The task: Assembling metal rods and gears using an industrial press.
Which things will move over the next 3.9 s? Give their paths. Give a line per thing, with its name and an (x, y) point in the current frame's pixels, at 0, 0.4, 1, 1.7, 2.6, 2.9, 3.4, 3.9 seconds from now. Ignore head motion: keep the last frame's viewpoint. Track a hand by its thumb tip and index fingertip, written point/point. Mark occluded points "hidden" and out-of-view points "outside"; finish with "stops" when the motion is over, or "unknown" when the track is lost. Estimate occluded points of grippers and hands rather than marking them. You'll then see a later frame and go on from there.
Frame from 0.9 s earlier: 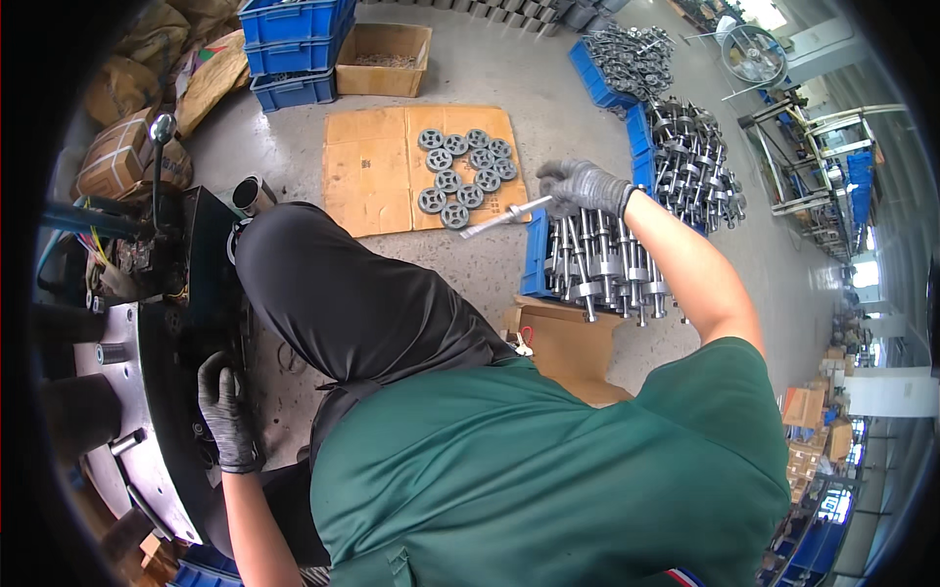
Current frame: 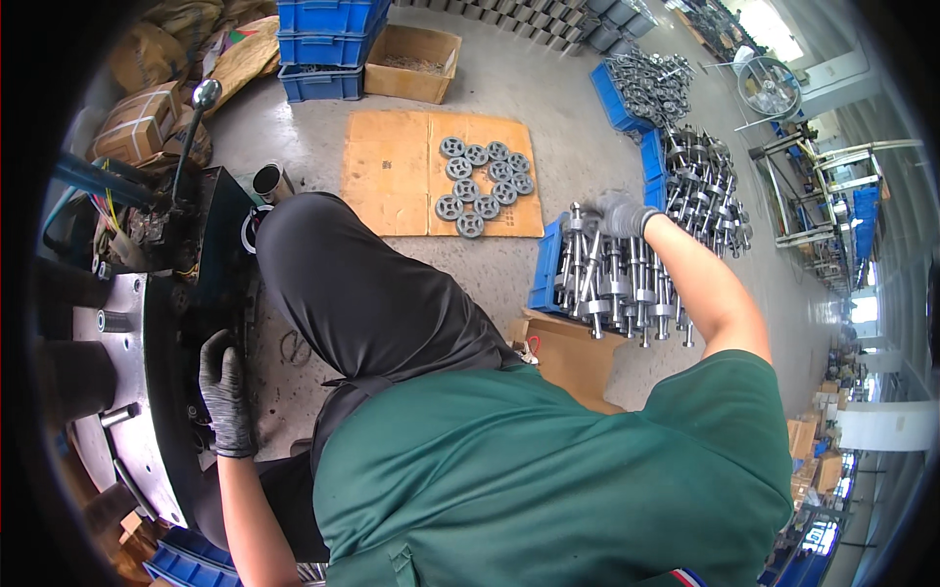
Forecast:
steel shaft with fitted gear: (613, 264) (608, 256) (591, 263) hidden hidden hidden hidden hidden
plain steel rod: hidden hidden hidden hidden hidden hidden (316, 556) (289, 570)
left hand: (232, 348)/(229, 333) (233, 348)/(229, 332) (228, 346)/(220, 327) (167, 523)/(159, 515) (324, 565)/(329, 580) (324, 562)/(327, 583) (347, 551)/(336, 566) (306, 578)/(300, 574)
right hand: (591, 224)/(585, 209) (596, 213)/(601, 191) (583, 218)/(591, 198) (273, 187)/(255, 201) (230, 259)/(235, 255) (231, 256)/(235, 256) (222, 274)/(225, 268) (209, 314)/(202, 314)

